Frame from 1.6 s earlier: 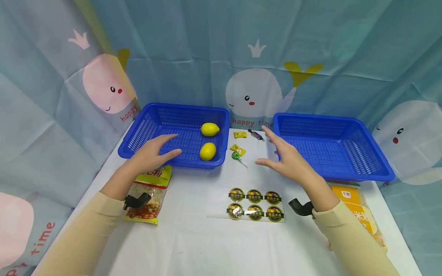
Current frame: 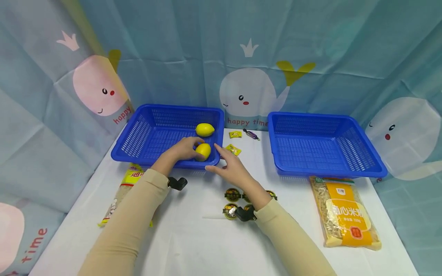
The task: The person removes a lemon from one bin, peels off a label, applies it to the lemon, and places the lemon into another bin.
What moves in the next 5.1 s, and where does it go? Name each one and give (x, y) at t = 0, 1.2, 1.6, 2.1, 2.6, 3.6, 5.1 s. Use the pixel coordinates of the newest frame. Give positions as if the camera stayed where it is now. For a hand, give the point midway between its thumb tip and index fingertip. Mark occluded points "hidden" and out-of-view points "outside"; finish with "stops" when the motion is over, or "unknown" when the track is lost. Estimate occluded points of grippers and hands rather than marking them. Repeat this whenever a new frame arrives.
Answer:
yellow lemon: (203, 151) (215, 160) (228, 164) (242, 168) (243, 175) stops
left hand: (199, 150) (210, 160) (222, 165) (233, 168) (236, 175) (234, 175) (228, 194)
right hand: (206, 155) (219, 156) (228, 161) (242, 166) (242, 174) (242, 173) (243, 196)

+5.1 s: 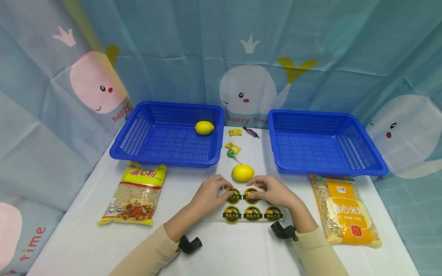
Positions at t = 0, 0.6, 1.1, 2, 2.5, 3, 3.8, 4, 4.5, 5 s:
yellow lemon: (242, 173) (242, 173) (242, 173) (243, 172) (243, 178) (241, 181) stops
round black and gold sticker label: (233, 195) (231, 190) (230, 190) (228, 185) (230, 184) (229, 183) (233, 184) (233, 183) (235, 183) (237, 184)
left hand: (229, 192) (225, 185) (225, 183) (224, 184) (228, 181) (229, 179) (229, 183) stops
right hand: (243, 194) (246, 196) (247, 192) (234, 170) (239, 171) (238, 172) (237, 179) stops

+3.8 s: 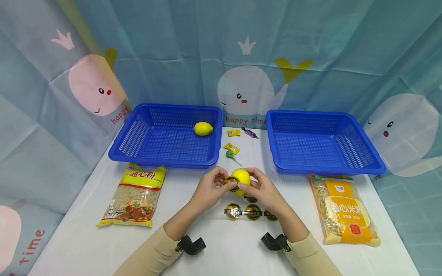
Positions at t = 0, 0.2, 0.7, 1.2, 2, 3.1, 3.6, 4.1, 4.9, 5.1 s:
round black and gold sticker label: (231, 184) (232, 183) (233, 183) (235, 184) (237, 183) (238, 183) (238, 185) (237, 188) (240, 188) (239, 185)

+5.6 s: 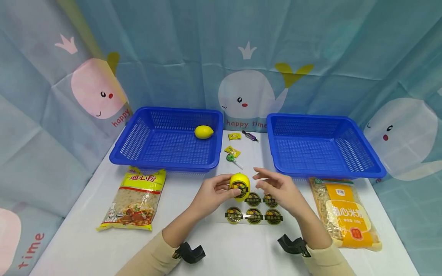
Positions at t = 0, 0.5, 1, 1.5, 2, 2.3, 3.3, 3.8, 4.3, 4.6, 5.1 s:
yellow lemon: (240, 186) (240, 188) (249, 181) (270, 169) (282, 155) (290, 163) (323, 159) stops
round black and gold sticker label: (239, 190) (240, 192) (249, 183) (272, 169) (286, 153) (295, 155) (329, 162) hidden hidden hidden hidden
left hand: (234, 185) (236, 186) (245, 177) (267, 165) (279, 152) (280, 154) (232, 156) (212, 136) (201, 115) (198, 119) (197, 125)
right hand: (254, 177) (341, 155) (378, 161) (375, 164) (374, 164) (373, 164) (345, 147) (245, 153) (208, 155) stops

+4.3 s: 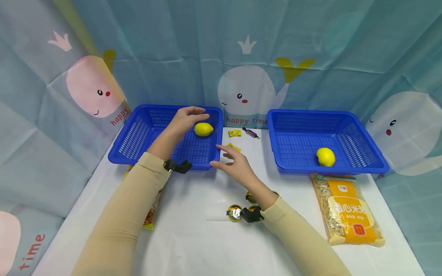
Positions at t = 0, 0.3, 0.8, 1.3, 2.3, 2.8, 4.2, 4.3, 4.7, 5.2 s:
yellow lemon: (204, 130) (204, 130) (204, 129) (206, 130) (201, 126) (204, 136) (246, 165) (246, 166) (246, 171) (246, 172)
left hand: (200, 113) (198, 117) (197, 123) (198, 128) (193, 123) (197, 133) (237, 165) (237, 167) (237, 171) (237, 171)
right hand: (208, 154) (209, 155) (208, 155) (209, 155) (209, 155) (211, 156) (248, 165) (248, 167) (247, 171) (246, 171)

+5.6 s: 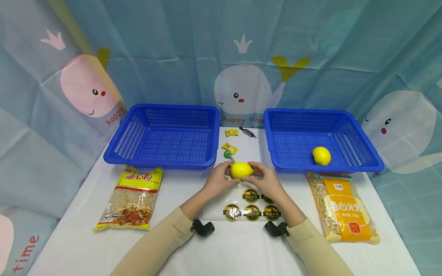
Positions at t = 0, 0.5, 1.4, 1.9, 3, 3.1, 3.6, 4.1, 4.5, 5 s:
left hand: (233, 171) (232, 174) (230, 175) (230, 174) (229, 178) (229, 177) (229, 179) (228, 177) (228, 177) (224, 185)
right hand: (241, 171) (242, 172) (242, 172) (243, 171) (242, 174) (243, 173) (243, 174) (242, 175) (245, 175) (245, 197)

